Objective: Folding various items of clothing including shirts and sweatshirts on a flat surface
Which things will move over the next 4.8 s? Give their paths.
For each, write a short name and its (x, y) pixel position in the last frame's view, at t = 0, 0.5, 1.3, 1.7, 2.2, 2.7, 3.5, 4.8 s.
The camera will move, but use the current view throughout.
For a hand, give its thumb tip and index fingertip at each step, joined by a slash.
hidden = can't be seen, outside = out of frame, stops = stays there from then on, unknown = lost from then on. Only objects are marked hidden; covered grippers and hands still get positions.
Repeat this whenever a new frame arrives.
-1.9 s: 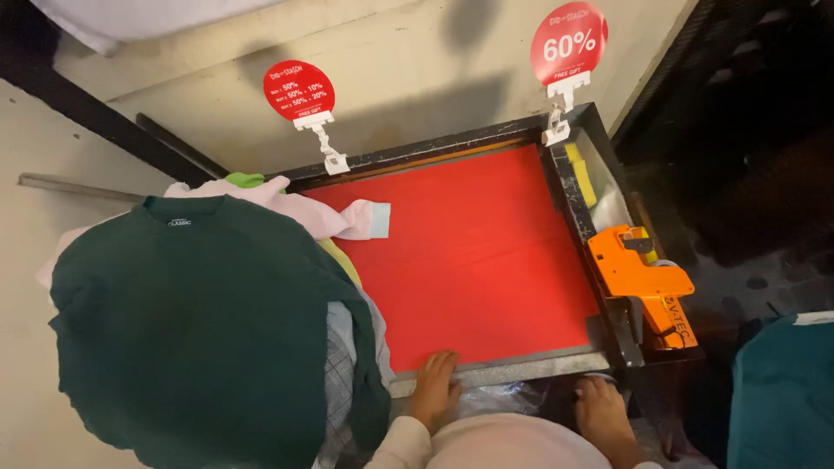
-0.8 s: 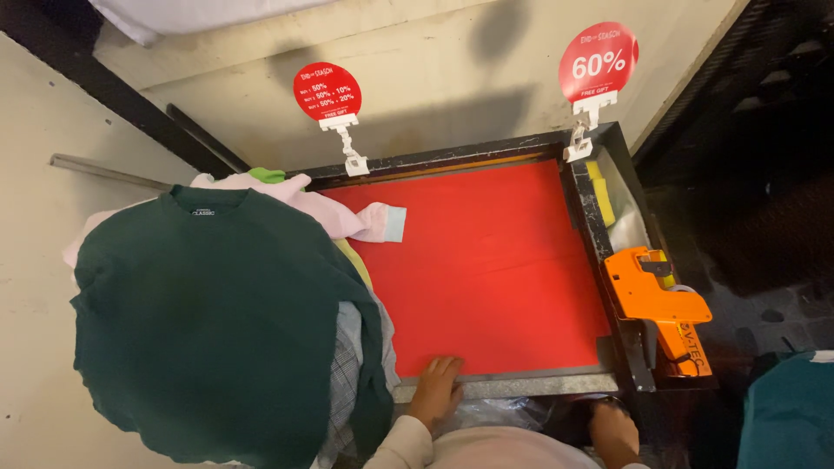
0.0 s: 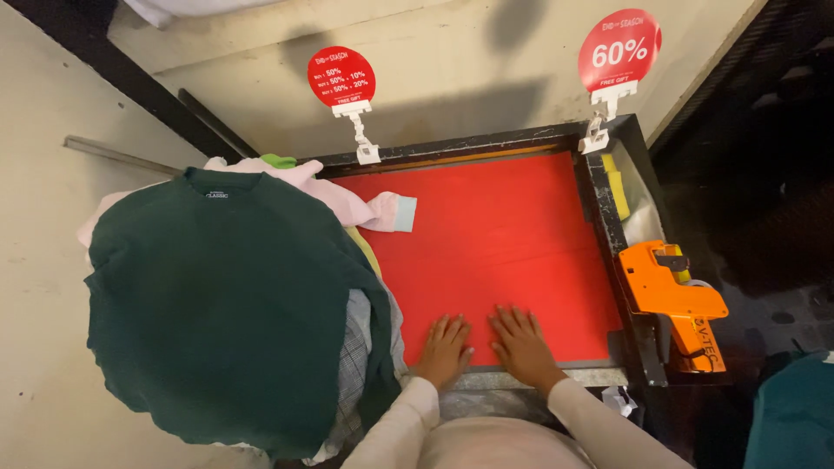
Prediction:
dark green sweatshirt: (224, 310) (224, 310) (224, 310) (226, 301) (376, 349) (467, 333) (496, 300) (468, 278)
left hand: (472, 348)/(470, 324) (445, 324)/(430, 300) (424, 305)/(429, 300) (342, 290)/(316, 273) (516, 336)/(520, 325) (439, 316)/(437, 311) (466, 244)/(467, 246) (425, 313)/(405, 299)
right hand: (491, 343)/(489, 317) (512, 324)/(522, 292) (508, 324)/(523, 294) (508, 323)/(524, 295) (522, 348)/(488, 296) (555, 279)/(557, 271) (564, 316)/(568, 295) (537, 357)/(576, 362)

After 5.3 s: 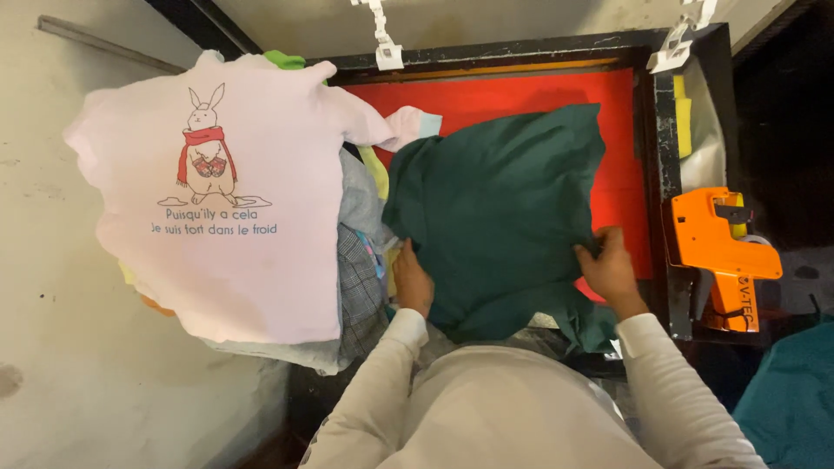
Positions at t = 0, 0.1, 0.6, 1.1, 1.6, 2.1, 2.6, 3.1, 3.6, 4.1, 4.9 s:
dark green sweatshirt: (495, 219) (497, 219) (498, 222) (507, 222) (510, 228) (514, 226) (518, 235) stops
left hand: (417, 264)/(408, 241) (405, 264)/(397, 241) (406, 240)/(412, 252) (416, 254)/(406, 257) (380, 242)/(372, 234) (477, 316)/(478, 302) (457, 251)/(456, 231) (451, 244)/(416, 214) (456, 261)/(433, 224) (487, 278)/(461, 237) (466, 355)/(456, 317)
right hand: (577, 249)/(598, 236) (590, 256)/(617, 242) (596, 241)/(598, 241) (603, 258)/(620, 254) (588, 276)/(615, 264) (547, 257)/(563, 225) (539, 256)/(555, 221) (553, 257)/(577, 225) (540, 250)/(557, 213) (524, 258)/(541, 228) (573, 321)/(580, 305)

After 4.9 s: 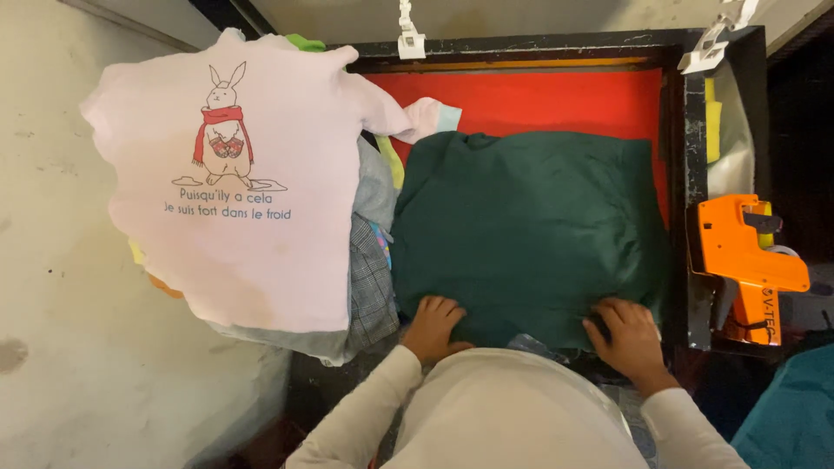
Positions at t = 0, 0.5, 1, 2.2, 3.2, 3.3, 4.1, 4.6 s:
dark green sweatshirt: (529, 238) (529, 231) (520, 217) stops
left hand: (474, 353)/(465, 314) (429, 281)/(436, 282) (461, 239)/(454, 227) (436, 261)/(415, 241) (417, 260)/(413, 259) (416, 270)/(414, 265) (429, 279)/(436, 267) (432, 267)/(424, 234)
right hand: (584, 324)/(593, 308) (613, 321)/(614, 314) (594, 263)/(602, 264) (623, 263)/(629, 251) (600, 276)/(608, 248) (623, 274)/(610, 249) (624, 298)/(630, 296) (531, 310)/(551, 295)

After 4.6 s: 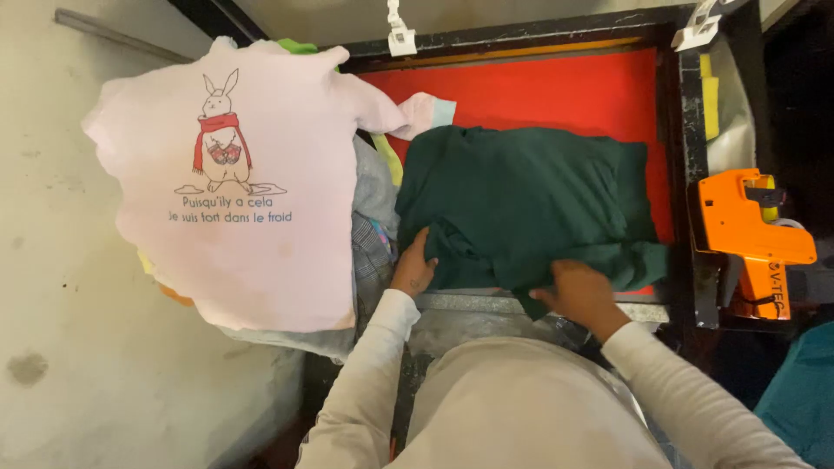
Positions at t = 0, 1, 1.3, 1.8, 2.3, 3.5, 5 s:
left hand: (437, 259)/(427, 227) (432, 226)/(425, 214) (433, 225)/(408, 199) (466, 263)/(438, 231) (465, 262)/(438, 233) (427, 242)/(427, 228) (450, 283)/(451, 254)
right hand: (538, 295)/(557, 279) (553, 258)/(555, 252) (555, 247)/(560, 234) (566, 188)/(568, 179) (654, 158)/(646, 145) (621, 238)/(631, 218) (581, 287)/(583, 253)

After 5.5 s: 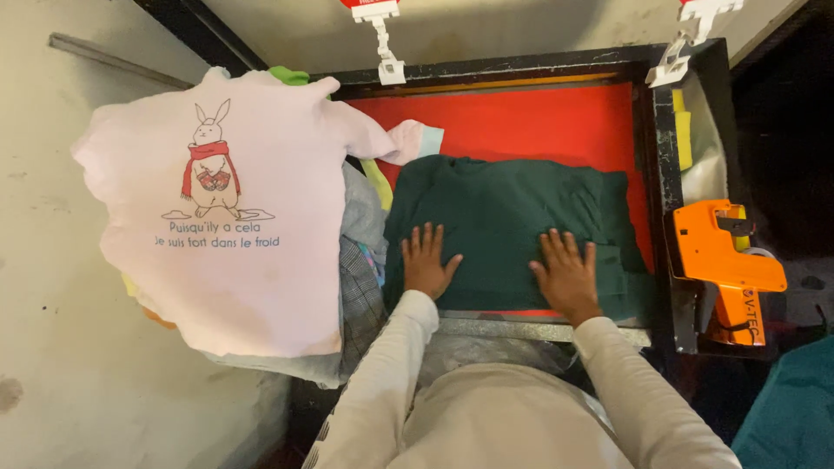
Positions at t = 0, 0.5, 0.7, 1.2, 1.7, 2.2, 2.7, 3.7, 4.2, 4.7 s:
dark green sweatshirt: (511, 236) (510, 237) (510, 238) (510, 248) (513, 262) (508, 257) (511, 262) stops
left hand: (460, 255)/(440, 227) (445, 214)/(431, 213) (431, 189)/(415, 164) (416, 192)/(412, 189) (423, 246)/(412, 231) (410, 252)/(409, 246) (404, 254)/(406, 252) (454, 287)/(453, 280) (447, 300)/(447, 294) (437, 285)/(443, 288)
right hand: (531, 263)/(542, 237) (570, 206)/(573, 202) (586, 190)/(584, 166) (616, 221)/(618, 211) (539, 207)/(540, 197) (529, 208)/(532, 198) (549, 240)/(545, 242) (586, 250)/(599, 235) (575, 291)/(583, 274) (604, 263)/(609, 236)

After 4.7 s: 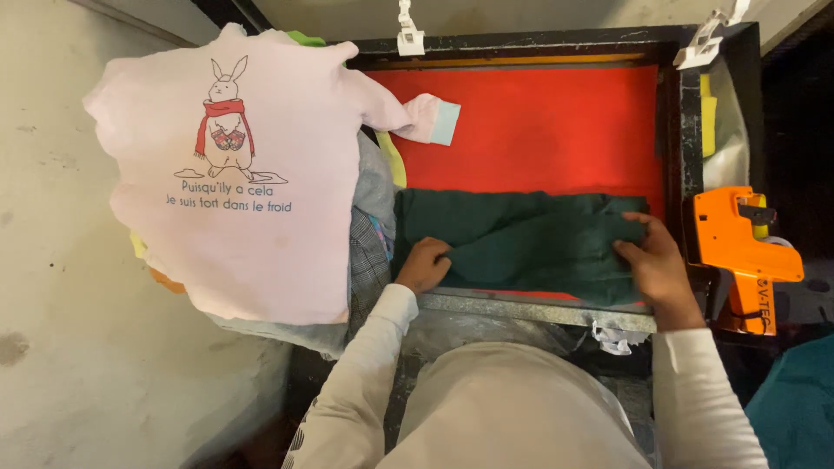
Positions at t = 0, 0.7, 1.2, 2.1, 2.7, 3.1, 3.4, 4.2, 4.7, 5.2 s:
left hand: (445, 259)/(450, 263) (441, 230)/(438, 223) (478, 249)/(458, 210) (466, 241)/(459, 219) (487, 245)/(477, 207) (456, 229)/(443, 199) (474, 256)/(455, 222) (506, 233)/(506, 221) (439, 226)/(432, 205) (489, 214)/(477, 203)
right hand: (616, 244)/(624, 217) (616, 230)/(637, 212) (540, 251)/(557, 217) (573, 244)/(597, 217) (527, 264)/(541, 227) (553, 257)/(561, 229) (607, 247)/(660, 243) (572, 238)/(598, 200) (506, 309)/(502, 253) (503, 287)/(489, 257)

